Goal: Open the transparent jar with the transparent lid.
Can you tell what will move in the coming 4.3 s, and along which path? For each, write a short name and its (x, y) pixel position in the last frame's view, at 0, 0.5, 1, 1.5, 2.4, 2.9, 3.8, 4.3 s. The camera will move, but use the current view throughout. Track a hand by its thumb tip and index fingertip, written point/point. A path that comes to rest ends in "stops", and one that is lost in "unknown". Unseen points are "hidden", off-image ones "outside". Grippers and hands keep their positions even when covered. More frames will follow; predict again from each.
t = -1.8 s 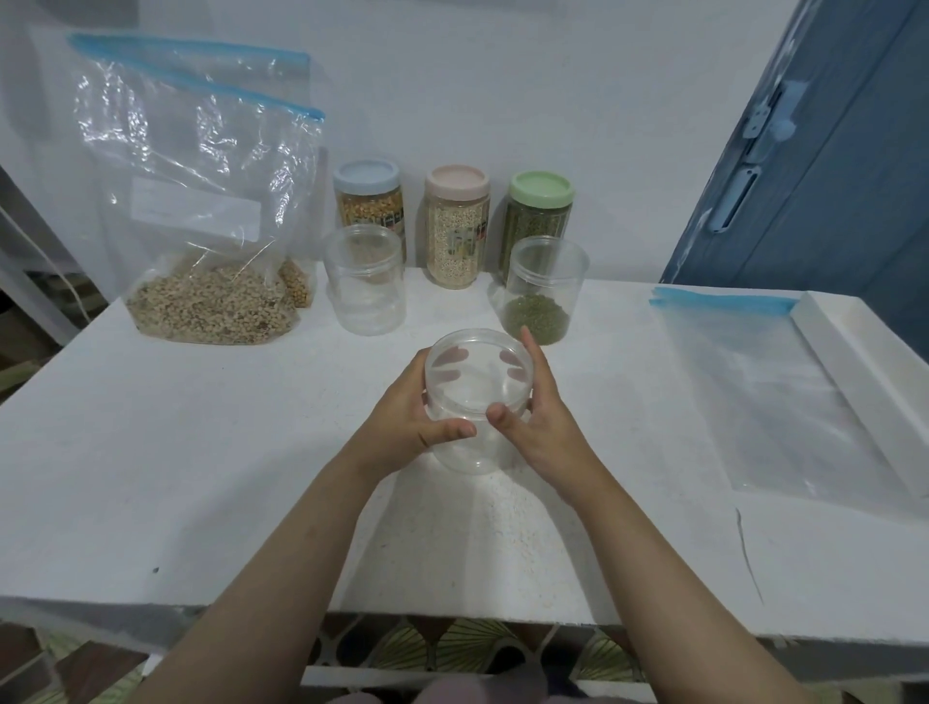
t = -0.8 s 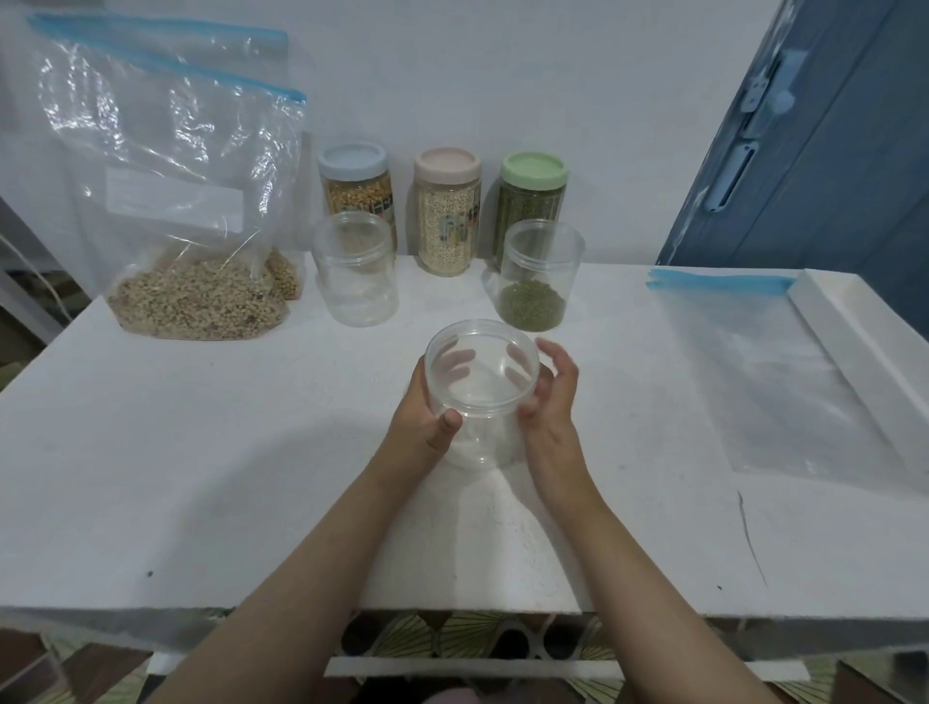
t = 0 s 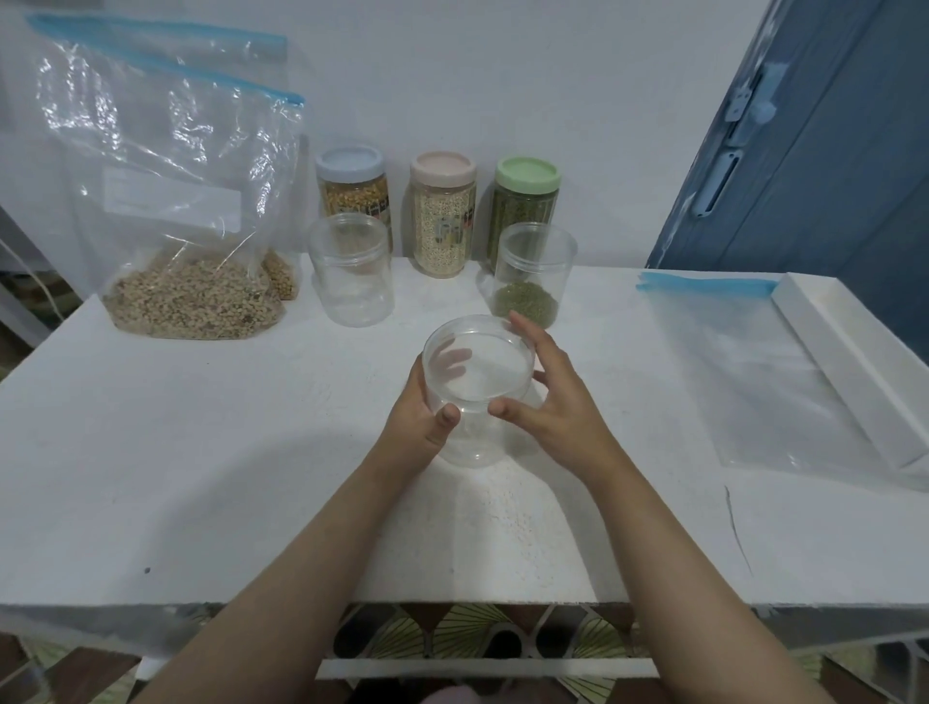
transparent round jar lid: (478, 360) (592, 347) (605, 411) (614, 419) stops
clear zip bag of chickpeas with blue seal and white label: (176, 200) (176, 200) (176, 200) (176, 200) (195, 201) (132, 167) (324, 331) (292, 342)
left hand: (475, 381)/(460, 340) (499, 396)/(467, 343) (529, 402)/(477, 337) (358, 272)/(380, 252) (86, 200)/(96, 207) (3, 172)/(31, 189) (152, 354)/(187, 360) (150, 196)/(131, 150)
right hand: (483, 397)/(508, 316) (639, 302)/(626, 354) (646, 409)/(636, 382) (536, 246)/(503, 241) (227, 216)/(274, 214) (196, 163)/(181, 187) (406, 322)/(399, 311) (433, 159)/(414, 148)

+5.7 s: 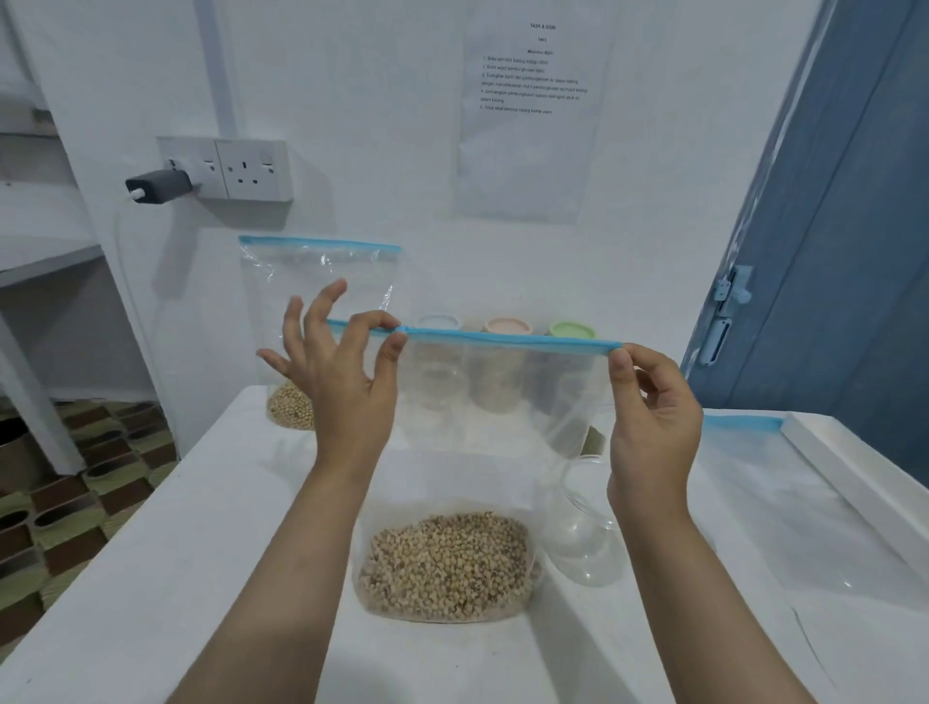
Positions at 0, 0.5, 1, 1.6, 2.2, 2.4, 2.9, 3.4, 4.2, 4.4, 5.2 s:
clear zip bag of chickpeas with blue seal and white label: (467, 467) (464, 468) (460, 459) (478, 433) (471, 476) (475, 491) (475, 504) (472, 495) (444, 445) (440, 451) (442, 484)
left hand: (397, 327)/(394, 329) (349, 331)/(349, 336) (344, 305)/(348, 307) (449, 262)/(455, 257) (476, 349)/(481, 341) (490, 376)/(499, 366) (504, 414)/(506, 404) (376, 452)/(386, 457) (349, 383)/(366, 386) (330, 413)/(347, 416) (322, 420)/(307, 415)
right hand: (618, 353)/(617, 351) (634, 358)/(626, 356) (632, 366)/(635, 355) (604, 387)/(607, 369) (595, 454)/(594, 455) (594, 457)/(585, 455) (534, 426)/(533, 423) (541, 399)/(537, 397) (536, 334)/(531, 332) (531, 351)/(526, 347) (553, 405)/(552, 400)

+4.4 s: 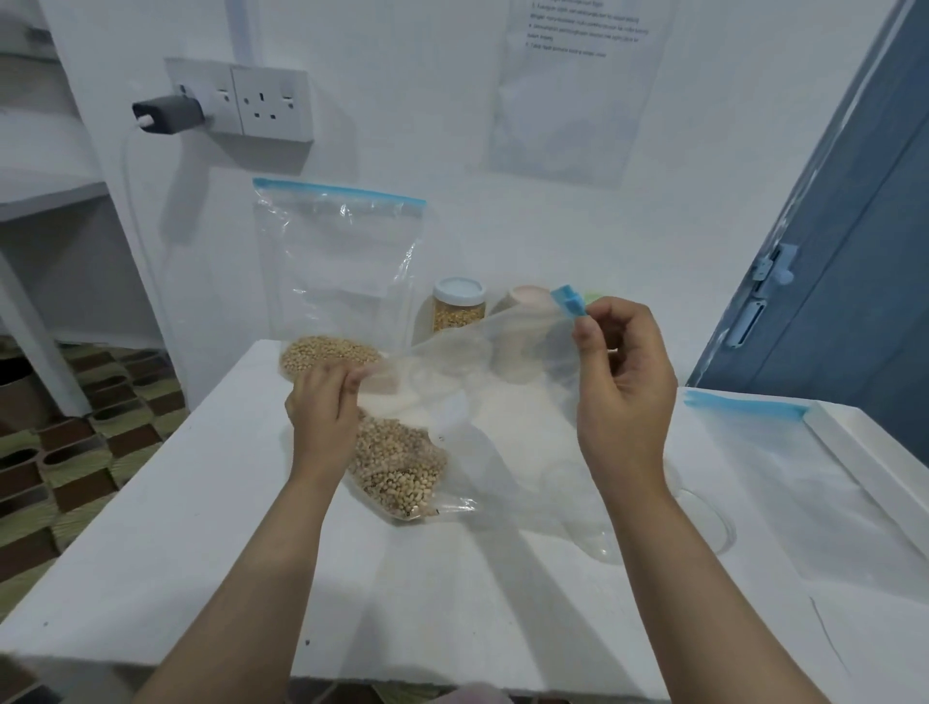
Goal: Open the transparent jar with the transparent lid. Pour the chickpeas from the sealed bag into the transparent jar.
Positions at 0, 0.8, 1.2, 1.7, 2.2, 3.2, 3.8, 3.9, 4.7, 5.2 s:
clear zip bag of chickpeas with blue seal and white label: (472, 421) (470, 455) (470, 455) (479, 426) (465, 418) (513, 303) (528, 316) (529, 317) (558, 321) (565, 317)
left hand: (353, 373)/(369, 377) (343, 380)/(327, 374) (327, 390)/(333, 388) (314, 326)/(323, 322) (308, 352)/(309, 344) (351, 168)/(349, 165) (370, 150)/(373, 143) (379, 146)/(380, 137) (431, 123)/(439, 116) (443, 107)/(449, 98)
right hand: (586, 320)/(583, 315) (601, 381)/(604, 375) (601, 387)/(602, 383) (642, 346)/(639, 327) (596, 298)/(589, 284) (707, 151)/(707, 138) (745, 239)/(736, 238) (742, 249)/(735, 248) (762, 279)/(757, 274) (763, 278)/(761, 268)

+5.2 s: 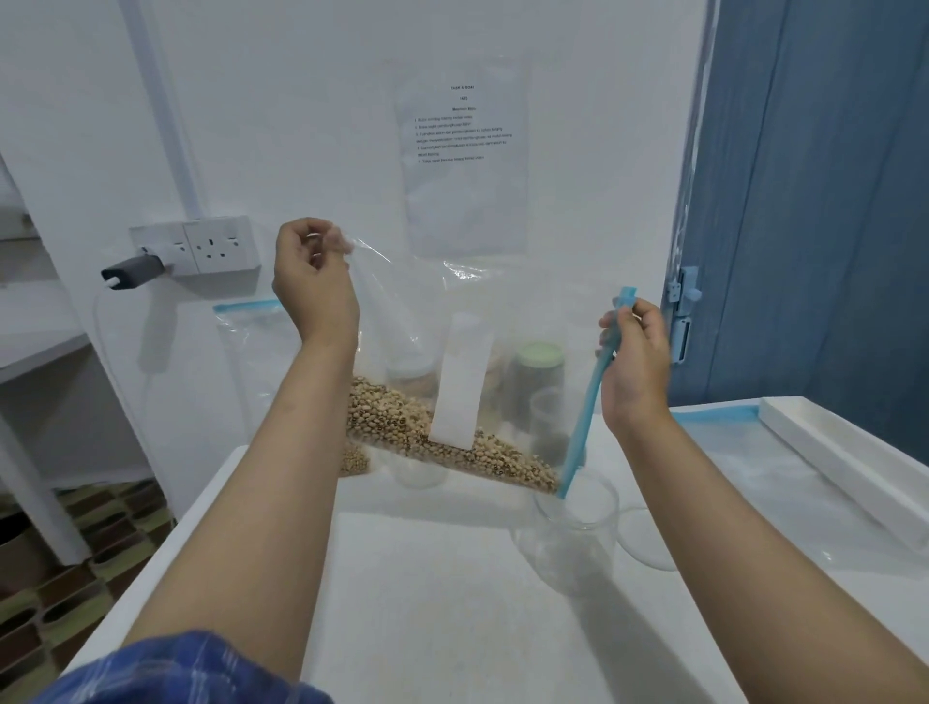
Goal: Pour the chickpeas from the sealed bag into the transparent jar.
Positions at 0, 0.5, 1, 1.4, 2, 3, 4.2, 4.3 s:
clear zip bag of chickpeas with blue seal and white label: (464, 375) (466, 375) (467, 375) (468, 374) (471, 377) (482, 372) stops
left hand: (329, 235)/(328, 230) (335, 237)/(335, 232) (339, 243)/(339, 238) (339, 238)/(341, 233) (344, 232)/(346, 226) (360, 222)/(363, 213) stops
right hand: (621, 309)/(614, 303) (626, 323)/(618, 316) (626, 317)/(624, 298) (634, 322)/(630, 296) (639, 326)/(637, 301) (655, 335)/(652, 307) stops

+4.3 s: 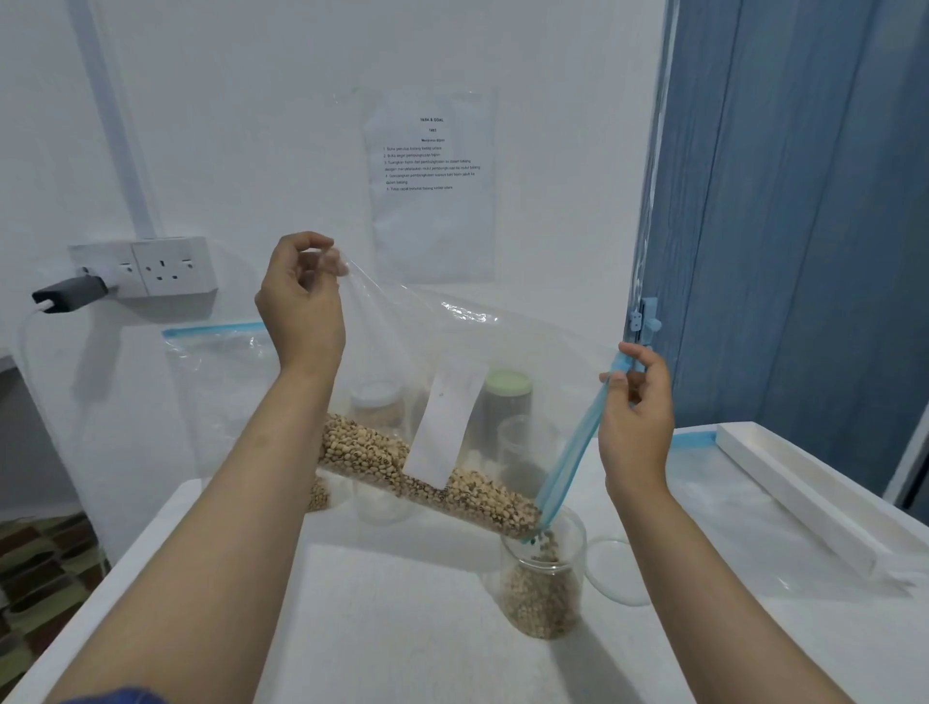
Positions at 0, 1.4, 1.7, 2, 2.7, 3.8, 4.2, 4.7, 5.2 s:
left hand: (327, 249)/(330, 241) (334, 243)/(337, 236) (336, 242)/(339, 236) (336, 243)/(338, 233) (340, 237)/(341, 228) (342, 238)/(347, 229) (340, 244)/(347, 237) (345, 244)/(350, 238) (353, 255)/(364, 238)
right hand: (619, 372)/(617, 346) (629, 375)/(627, 349) (630, 375)/(630, 350) (632, 375)/(630, 349) (636, 378)/(634, 351) (636, 380)/(636, 352) (632, 383)/(632, 355) stops

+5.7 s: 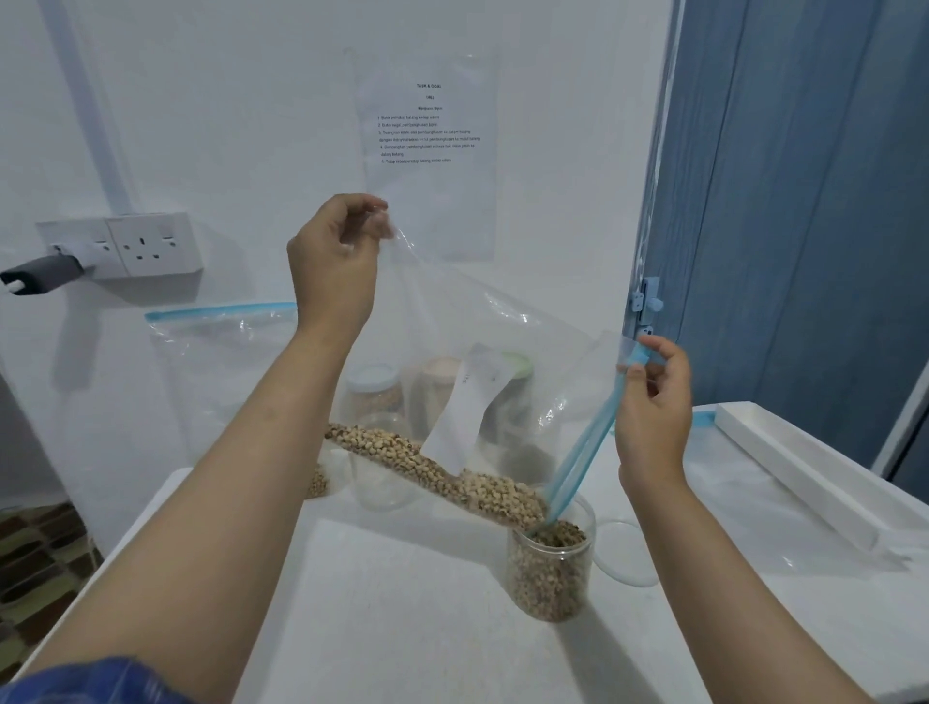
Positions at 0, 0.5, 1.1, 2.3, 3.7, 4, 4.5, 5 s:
left hand: (369, 218)/(379, 208) (368, 217)/(380, 207) (364, 215)/(372, 203) (378, 223)/(387, 215) (356, 260)/(364, 265) (356, 258)/(366, 263) (353, 253)/(363, 259) (344, 269)/(354, 233)
right hand: (639, 364)/(639, 338) (641, 368)/(641, 342) (644, 365)/(643, 340) (592, 339)/(579, 345) (605, 334)/(591, 338) stops

